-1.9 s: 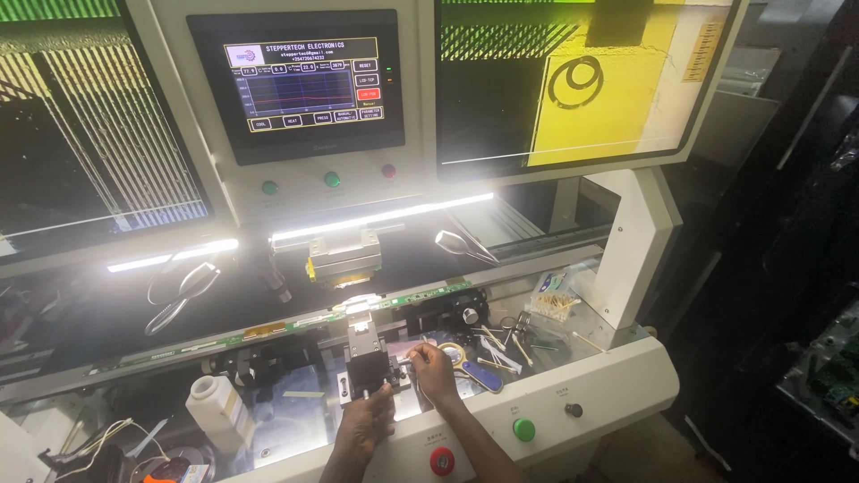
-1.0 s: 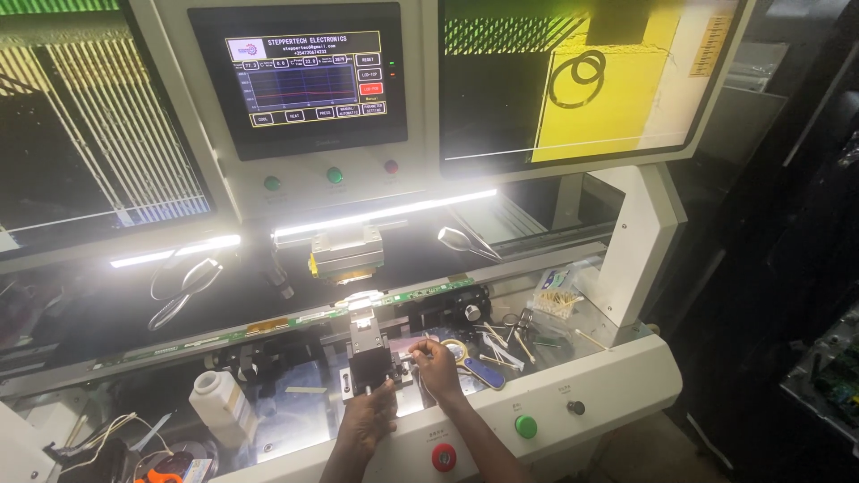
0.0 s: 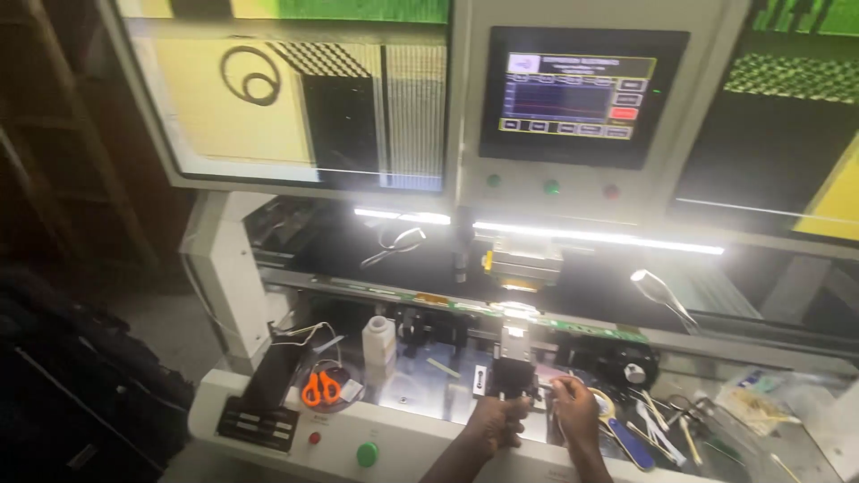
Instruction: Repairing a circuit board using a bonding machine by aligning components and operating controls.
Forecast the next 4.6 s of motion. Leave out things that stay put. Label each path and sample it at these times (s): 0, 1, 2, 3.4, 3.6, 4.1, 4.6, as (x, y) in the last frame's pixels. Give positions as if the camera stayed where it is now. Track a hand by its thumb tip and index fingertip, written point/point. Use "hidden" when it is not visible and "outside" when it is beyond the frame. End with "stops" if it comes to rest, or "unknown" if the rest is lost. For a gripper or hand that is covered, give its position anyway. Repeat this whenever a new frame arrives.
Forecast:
right hand: (557, 382)/(549, 382) (557, 382)/(550, 379) (564, 378)/(557, 381) (562, 377)/(556, 381) (561, 376)/(555, 383) (560, 372)/(568, 398) (558, 376)/(557, 394)

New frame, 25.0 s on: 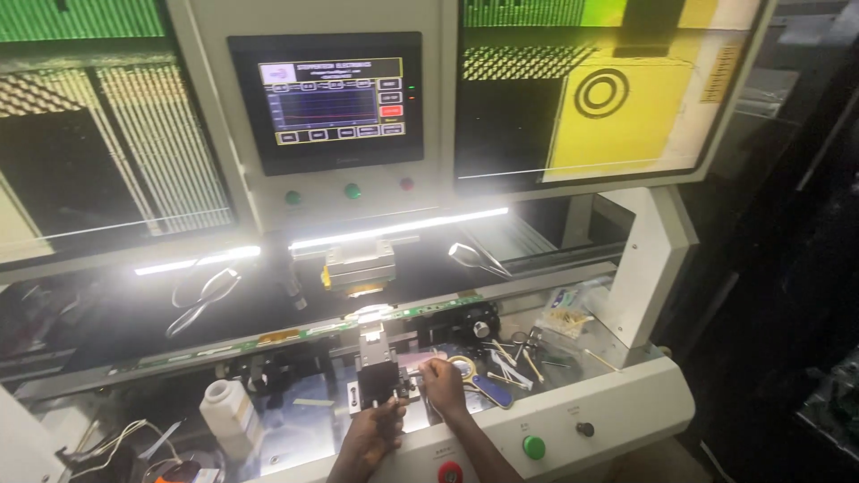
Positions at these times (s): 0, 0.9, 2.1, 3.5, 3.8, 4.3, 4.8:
left hand: (396, 399)/(405, 403) (395, 403)/(402, 403) (380, 404)/(390, 421) (377, 404)/(396, 414) stops

